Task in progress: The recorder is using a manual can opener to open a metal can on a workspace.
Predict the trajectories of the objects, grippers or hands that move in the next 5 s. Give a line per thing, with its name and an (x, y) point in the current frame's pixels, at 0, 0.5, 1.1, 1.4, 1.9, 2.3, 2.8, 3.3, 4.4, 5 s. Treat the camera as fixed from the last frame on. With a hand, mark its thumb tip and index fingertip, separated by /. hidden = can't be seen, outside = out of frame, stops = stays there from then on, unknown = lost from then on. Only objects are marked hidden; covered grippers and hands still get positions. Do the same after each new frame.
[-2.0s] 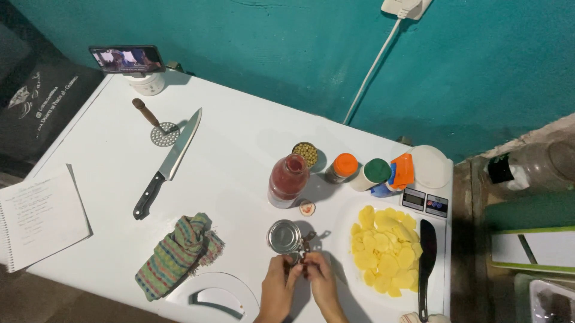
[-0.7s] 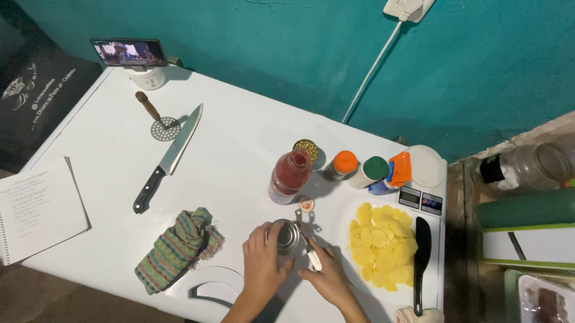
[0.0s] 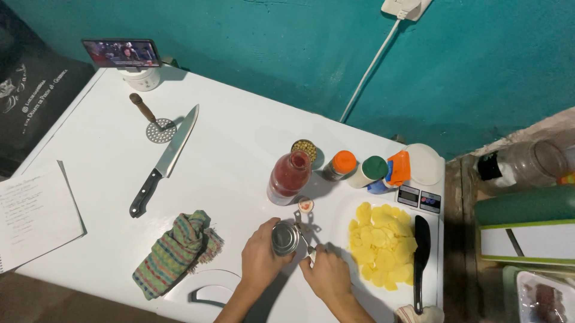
metal can of red sauce: (285, 238) (285, 239) (277, 240) (277, 240) (277, 240) (279, 243) (275, 241) (275, 243) (272, 240) (273, 236)
manual metal can opener: (307, 247) (307, 245) (304, 252) (301, 259) (293, 271) (292, 262) (288, 265) (288, 267) (285, 262) (286, 256)
left hand: (292, 254)/(275, 219) (293, 253)/(276, 219) (312, 265)/(311, 257) (307, 272)/(307, 261) (292, 287)/(292, 277) (284, 275)/(284, 288) (279, 275)/(279, 292) (275, 274)/(273, 294) (275, 272)/(274, 287) (275, 270)/(275, 286)
right hand: (307, 257)/(318, 257) (306, 256)/(315, 260) (297, 214)/(300, 219) (299, 220)/(302, 231) (305, 251)/(311, 232) (302, 250)/(305, 252) (304, 241)/(297, 265) (291, 271)/(311, 243) (305, 249)/(306, 252) (303, 237)/(299, 263)

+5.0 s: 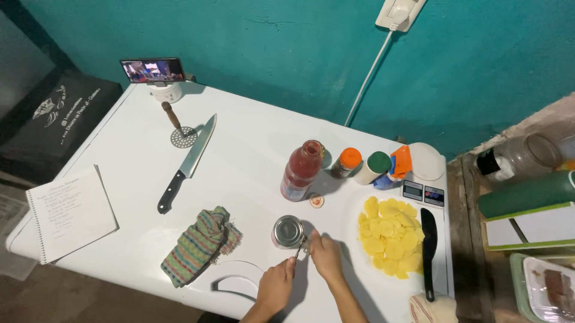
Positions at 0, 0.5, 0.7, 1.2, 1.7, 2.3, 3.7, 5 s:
right hand: (315, 230)/(312, 255) (317, 231)/(313, 249) (307, 250)/(321, 234) (296, 246)/(313, 239) (317, 231)/(309, 255) (301, 254)/(315, 225) (299, 247)/(314, 239) (298, 244)/(312, 243)

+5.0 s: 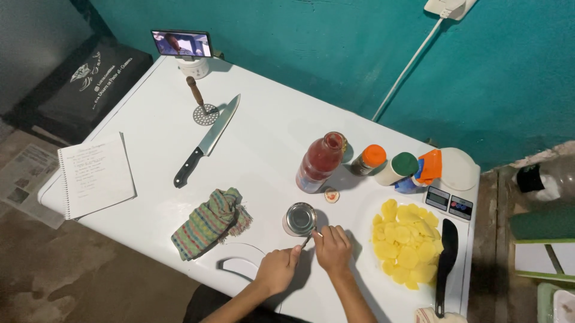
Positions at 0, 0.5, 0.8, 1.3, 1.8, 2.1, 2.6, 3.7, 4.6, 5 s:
metal can of red sauce: (299, 221) (293, 219) (292, 220) (291, 216) (291, 218) (287, 217) (287, 221) (290, 217) (285, 215) (276, 214)
manual metal can opener: (308, 239) (305, 236) (303, 237) (302, 232) (300, 236) (297, 236) (296, 239) (302, 232) (293, 235) (289, 230)
round metal can lid: (301, 218) (295, 216) (294, 217) (292, 213) (292, 216) (287, 216) (289, 218) (290, 215) (285, 214) (276, 213)
left hand: (298, 247)/(292, 267) (295, 245)/(292, 260) (294, 245)/(289, 266) (292, 242)/(289, 260) (289, 243)/(283, 268) (285, 246)/(281, 267) (286, 246)/(281, 270) (291, 242)/(289, 264) (282, 241)/(275, 266) (279, 241)/(280, 259)
right hand: (306, 234)/(322, 236) (320, 233)/(325, 228) (304, 236)/(323, 218) (320, 218)/(311, 239) (304, 237)/(317, 221) (310, 219)/(305, 239) (298, 246)/(318, 221) (304, 243)/(321, 216) (294, 238)/(312, 222) (303, 212)/(298, 233)

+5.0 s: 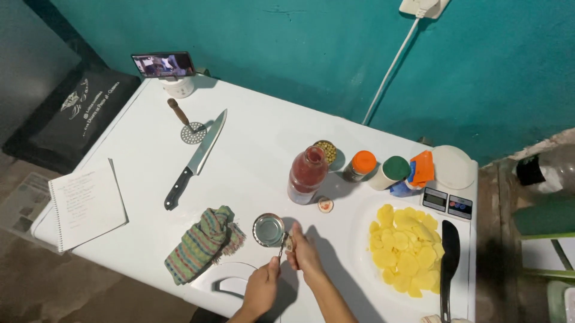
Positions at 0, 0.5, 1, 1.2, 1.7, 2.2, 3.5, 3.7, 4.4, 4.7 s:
metal can of red sauce: (269, 231) (268, 230) (270, 233) (270, 233) (268, 235) (268, 237) (267, 238) (266, 238) (255, 238) (255, 238)
manual metal can opener: (283, 247) (282, 246) (283, 251) (284, 249) (280, 252) (283, 252) (281, 253) (280, 254) (277, 261) (273, 267)
round metal can lid: (269, 230) (269, 227) (271, 231) (271, 230) (269, 231) (270, 234) (270, 234) (269, 234) (258, 239) (252, 239)
right hand: (297, 226)/(293, 248) (283, 247)/(297, 223) (294, 227)/(296, 242) (297, 224)/(296, 249) (280, 253)/(297, 230) (294, 231)/(291, 251) (284, 241)/(292, 247) (289, 237)/(290, 248) (261, 257)/(266, 243) (252, 254)/(255, 243)

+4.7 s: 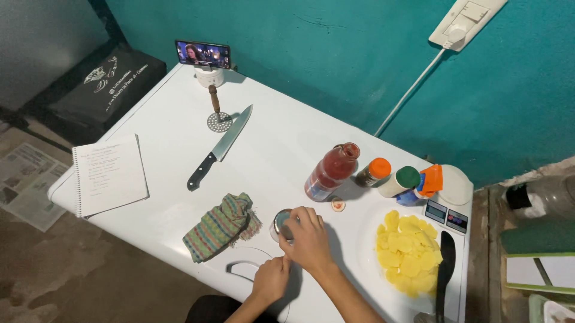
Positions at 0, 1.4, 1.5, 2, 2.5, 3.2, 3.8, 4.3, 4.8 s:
manual metal can opener: (287, 256) hidden hidden hidden (288, 251) (297, 247) (299, 243) (293, 252) (224, 194)
round metal can lid: (284, 222) (281, 217) (282, 218) (284, 217) (294, 223) (307, 221) (322, 219) (320, 220) (326, 218)
left hand: (287, 255)/(284, 271) (290, 260)/(286, 269) (296, 266)/(286, 261) (294, 265)/(287, 266) (292, 257)/(289, 259) (297, 254)/(293, 256) (298, 258)/(288, 259) (287, 263)/(284, 271) (223, 206)/(222, 210)
right hand: (282, 235)/(287, 225) (279, 233)/(278, 230) (281, 236)/(279, 230) (283, 233)/(281, 229) (294, 223)/(293, 214) (317, 231)/(323, 226) (334, 232)/(338, 228) (333, 231)/(335, 225) (340, 231)/(342, 225)

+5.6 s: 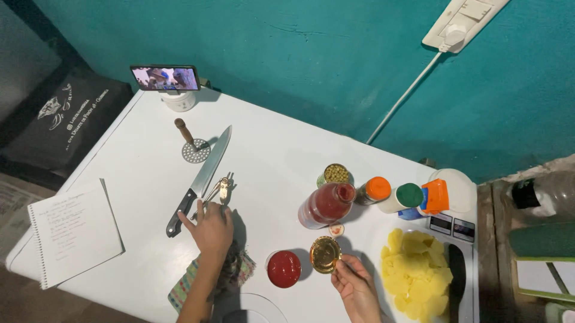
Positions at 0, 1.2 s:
manual metal can opener: (220, 190) (222, 210)
round metal can lid: (325, 254) (278, 307)
left hand: (227, 211)/(216, 206) (232, 298)/(271, 291)
right hand: (343, 265)/(343, 259) (344, 273)/(341, 270)

